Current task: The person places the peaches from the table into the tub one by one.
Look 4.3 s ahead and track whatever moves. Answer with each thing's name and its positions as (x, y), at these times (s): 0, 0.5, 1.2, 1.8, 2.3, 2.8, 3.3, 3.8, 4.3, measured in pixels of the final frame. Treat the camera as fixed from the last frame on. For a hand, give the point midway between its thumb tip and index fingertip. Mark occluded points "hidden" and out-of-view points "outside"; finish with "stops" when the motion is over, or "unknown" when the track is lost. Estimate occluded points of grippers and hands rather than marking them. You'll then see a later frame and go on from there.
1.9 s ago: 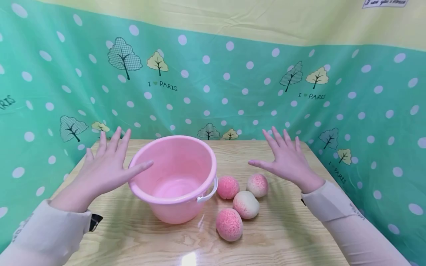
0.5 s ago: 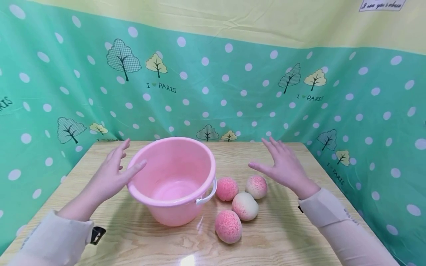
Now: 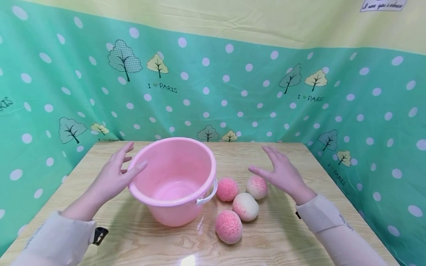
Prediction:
left hand: (134, 151) (136, 156) (139, 158) stops
right hand: (255, 156) (254, 163) (251, 170) (250, 175) (250, 178) stops

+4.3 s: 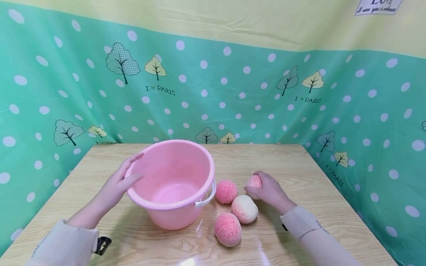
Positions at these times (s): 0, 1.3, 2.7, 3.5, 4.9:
pale pink and cream peach: (255, 184) (260, 175) (265, 166) (263, 157) (258, 146)
right hand: (249, 182) (254, 174) (257, 163) (256, 155) (251, 143)

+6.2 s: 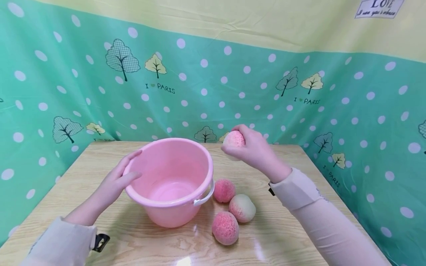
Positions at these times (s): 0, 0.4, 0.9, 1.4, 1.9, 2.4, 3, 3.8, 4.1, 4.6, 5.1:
pale pink and cream peach: (234, 143) (226, 143) (216, 145) (208, 146) (200, 150) (191, 154) (181, 157) (172, 159) (169, 160) (169, 162) (169, 164)
right hand: (225, 140) (217, 141) (205, 144) (196, 146) (188, 150) (177, 154) (167, 157) (159, 159) (157, 159) (157, 163) (157, 163)

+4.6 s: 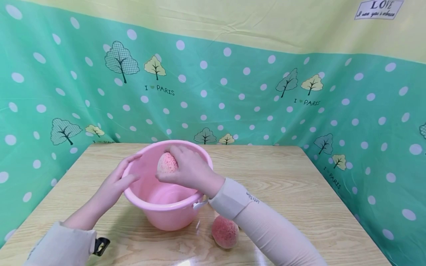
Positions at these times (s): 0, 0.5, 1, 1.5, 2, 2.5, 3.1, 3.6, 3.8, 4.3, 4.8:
pale pink and cream peach: (167, 165) (168, 167) (187, 188) stops
right hand: (156, 165) (156, 165) (157, 164) (161, 162) (174, 162) (191, 163) (202, 163) (208, 165) (210, 166) (215, 169) (217, 173)

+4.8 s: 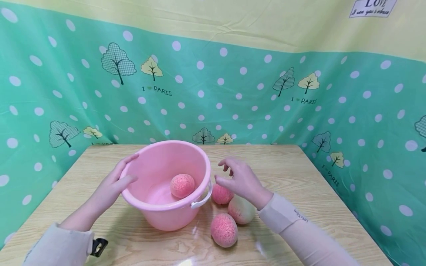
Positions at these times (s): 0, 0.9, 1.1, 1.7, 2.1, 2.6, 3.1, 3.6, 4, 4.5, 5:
right hand: (214, 173) (214, 180) (214, 182) (212, 186) (211, 189) (210, 192) (209, 194) (210, 193) stops

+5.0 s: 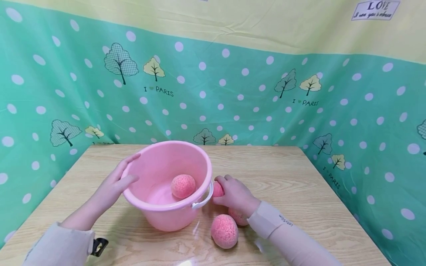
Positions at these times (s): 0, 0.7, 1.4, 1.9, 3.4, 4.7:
deep pink peach: (219, 191) (220, 187) (221, 184) (222, 181) (226, 176) (228, 168)
right hand: (211, 191) (212, 187) (214, 184) (214, 182) (218, 177) (220, 169)

